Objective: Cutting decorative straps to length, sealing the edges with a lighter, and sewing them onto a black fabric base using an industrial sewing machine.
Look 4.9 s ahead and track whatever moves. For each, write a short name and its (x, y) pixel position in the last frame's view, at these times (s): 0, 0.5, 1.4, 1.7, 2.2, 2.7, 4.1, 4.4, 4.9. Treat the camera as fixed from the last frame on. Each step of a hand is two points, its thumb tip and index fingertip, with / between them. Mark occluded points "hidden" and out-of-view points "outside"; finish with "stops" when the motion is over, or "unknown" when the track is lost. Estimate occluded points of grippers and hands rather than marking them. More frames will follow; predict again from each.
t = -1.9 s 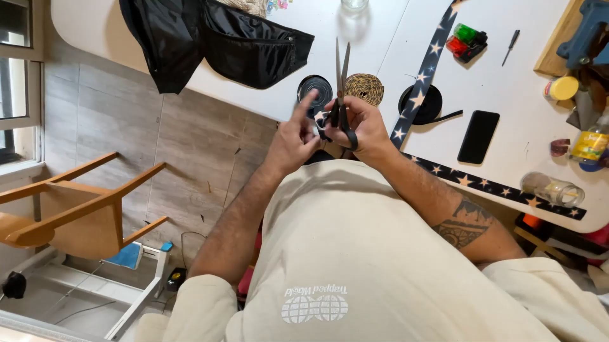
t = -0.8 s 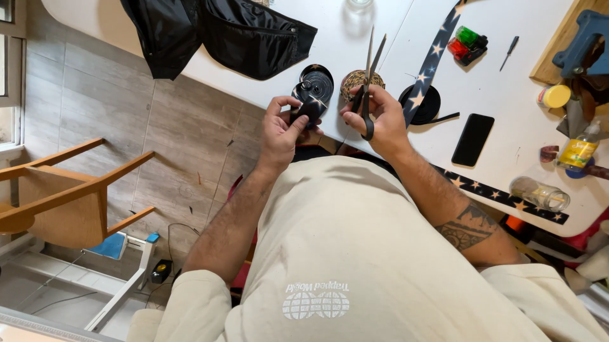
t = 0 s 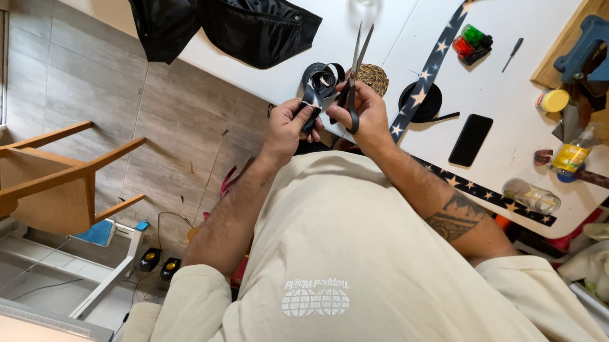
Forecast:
black-handled scissors: (352, 84) (341, 135) (337, 131) stops
left hand: (311, 105)/(318, 112) (309, 104)/(307, 82) (311, 106)/(298, 62) (311, 102)/(300, 61) (313, 106)/(298, 58) (315, 106)/(299, 56) (321, 115)/(318, 69) (322, 119)/(331, 89) (323, 122)/(331, 119)
right hand: (325, 108)/(336, 85) (341, 160)/(341, 156) (336, 152)/(336, 146) (337, 150)/(341, 147) (338, 149)/(346, 148) (336, 149)/(338, 143) (330, 151)/(337, 147) (333, 151)/(337, 140) (334, 154)/(337, 140)

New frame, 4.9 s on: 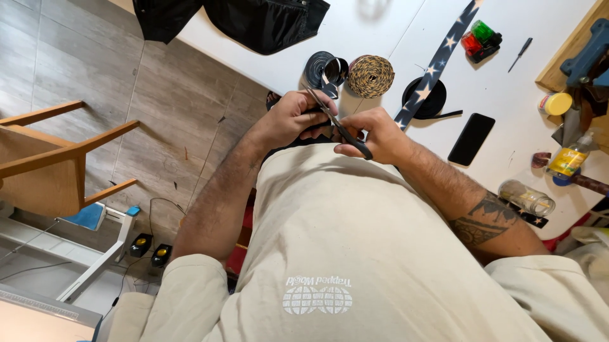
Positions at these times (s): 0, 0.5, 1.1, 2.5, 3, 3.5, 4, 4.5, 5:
black-handled scissors: (339, 126) (339, 122) (386, 133) (440, 146) (424, 96) (440, 23) (403, 23) stops
red and black torch lighter: (475, 47) (475, 47) (475, 47) (475, 47) (475, 47) (475, 47) (470, 60) (483, 78) (471, 76)
short star-patterned strap piece: (314, 118) (313, 113) (348, 48) (449, 9) (449, 9) (449, 9) (449, 9) (442, 28) (436, 49)
roll of star-patterned strap: (324, 71) (326, 69) (331, 81) (339, 55) stops
left hand: (328, 116)/(337, 114) (327, 115)/(336, 114) (357, 42)/(361, 44) (364, 109)/(381, 63) (413, 113)/(406, 119) (429, 37)/(423, 48) (418, 52)/(382, 36) (444, 21)/(453, 10) (433, 59)/(423, 53)
right hand: (337, 149)/(341, 136) (335, 147)/(339, 135) (373, 149)/(373, 142) (412, 162)/(443, 140) (406, 124)/(434, 87) (474, 73)/(483, 64) (473, 57)/(478, 60) (479, 80)/(492, 69) (465, 75)/(482, 77)

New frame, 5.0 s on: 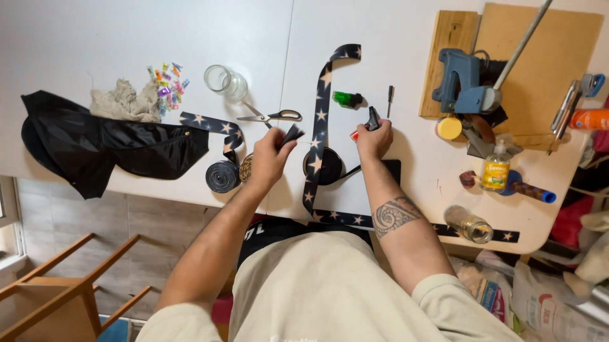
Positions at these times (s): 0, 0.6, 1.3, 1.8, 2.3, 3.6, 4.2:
red and black torch lighter: (367, 125) (218, 204) outside (14, 337) (32, 312) (11, 316) (18, 314)
short star-patterned strap piece: (291, 137) (156, 254) outside outside outside outside outside
left hand: (296, 143)/(286, 141) (158, 251)/(161, 251) outside outside outside outside outside
right hand: (360, 127)/(378, 122) (218, 205)/(202, 190) outside outside (8, 312)/(1, 310) outside outside

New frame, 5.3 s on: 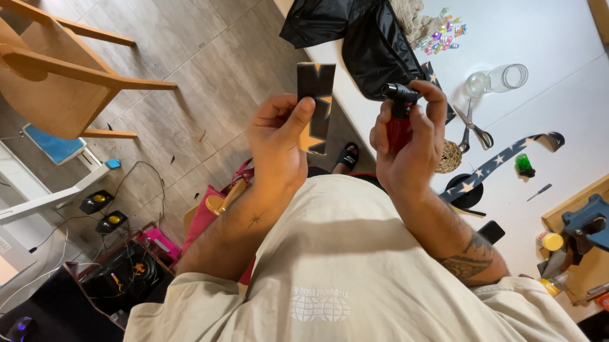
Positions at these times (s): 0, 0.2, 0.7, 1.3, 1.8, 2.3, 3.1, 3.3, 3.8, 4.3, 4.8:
red and black torch lighter: (400, 109) (393, 119) (392, 111) (416, 130) (432, 118) (425, 119) (419, 129) (412, 137) (419, 132) (426, 120) (416, 133)
short star-patterned strap piece: (315, 105) (315, 104) (347, 122) (321, 84) (342, 98) (342, 102) (339, 103) (339, 102) (337, 103) (339, 103) (336, 97)
left hand: (309, 101)/(305, 103) (314, 102)/(312, 98) (349, 118)/(342, 111) (316, 91)/(309, 99) (336, 108)/(329, 100) (336, 113)/(326, 101) (332, 114)/(323, 103) (329, 113)/(321, 103) (327, 113)/(318, 105) (331, 114)/(320, 105) (328, 106)/(318, 99)
right hand: (421, 107)/(419, 85) (405, 121)/(414, 94) (368, 123)/(417, 96) (451, 125)/(440, 107) (475, 114)/(454, 95) (470, 113)/(447, 96) (463, 127)/(441, 109) (456, 135)/(434, 117) (464, 131)/(440, 111) (472, 119)/(451, 99) (461, 129)/(437, 113)

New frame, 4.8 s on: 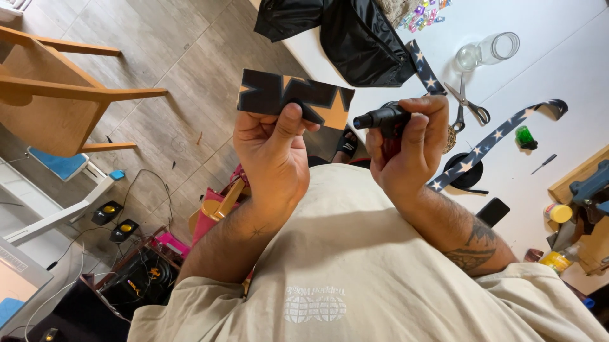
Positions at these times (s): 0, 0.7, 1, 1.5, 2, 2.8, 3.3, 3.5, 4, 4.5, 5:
red and black torch lighter: (388, 125) (406, 107) (424, 158) (496, 185) (495, 183) (545, 202) (590, 189) (588, 186) (566, 182) (557, 184) (559, 188)
short star-patterned strap piece: (296, 99) (312, 110) (381, 144) (457, 147) (508, 89) (507, 73) stops
long star-patterned strap: (457, 170) (457, 170) (457, 170) (457, 170) (457, 170) (465, 183) (506, 195) (488, 198) (487, 212) (483, 212) (476, 209)
left hand: (292, 107)/(280, 101) (317, 122)/(301, 117) (373, 145)/(365, 140) (448, 148)/(445, 144) (497, 83)/(497, 80) (558, 133)/(574, 123) outside (568, 157)/(571, 155) (554, 192)/(549, 202) (548, 195)/(541, 207) (533, 186)/(529, 198)
right hand: (433, 118)/(410, 102) (442, 102)/(436, 76) (433, 158)/(432, 149) (497, 181)/(501, 185) (492, 182)/(507, 183) (550, 204)/(558, 195) (601, 194)/(604, 178) (601, 190)/outside (603, 183)/(579, 164) (599, 184)/(572, 166) (599, 190)/(573, 172)

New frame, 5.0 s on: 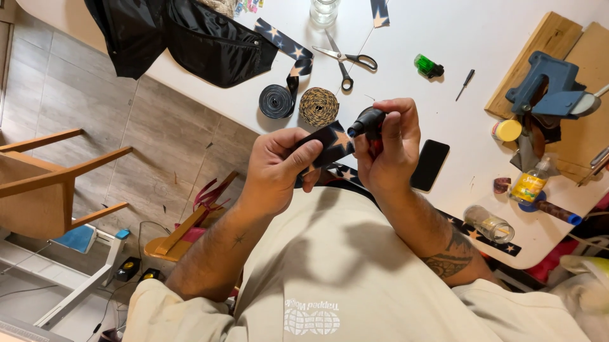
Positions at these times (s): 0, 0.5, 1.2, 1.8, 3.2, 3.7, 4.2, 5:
red and black torch lighter: (370, 128) (374, 128) (373, 117) (374, 119) (588, 87) (498, 107) (428, 121) (446, 141)
long star-patterned strap: (343, 174) (344, 174) (344, 172) (344, 170) (407, 164) (401, 119) (353, 100) (374, 101)
left hand: (316, 142)/(320, 156) (310, 132)/(317, 144) (314, 129)/(320, 142) (308, 123)/(315, 136) (362, 214)/(357, 211) (247, 246)/(239, 256) (366, 96)/(376, 89) (416, 140)/(411, 139)
right hand: (403, 116)/(381, 105) (405, 115)/(386, 104) (404, 102)/(386, 92) (405, 103)/(388, 94) outside outside (424, 109)/(423, 107) (418, 152)/(434, 144)

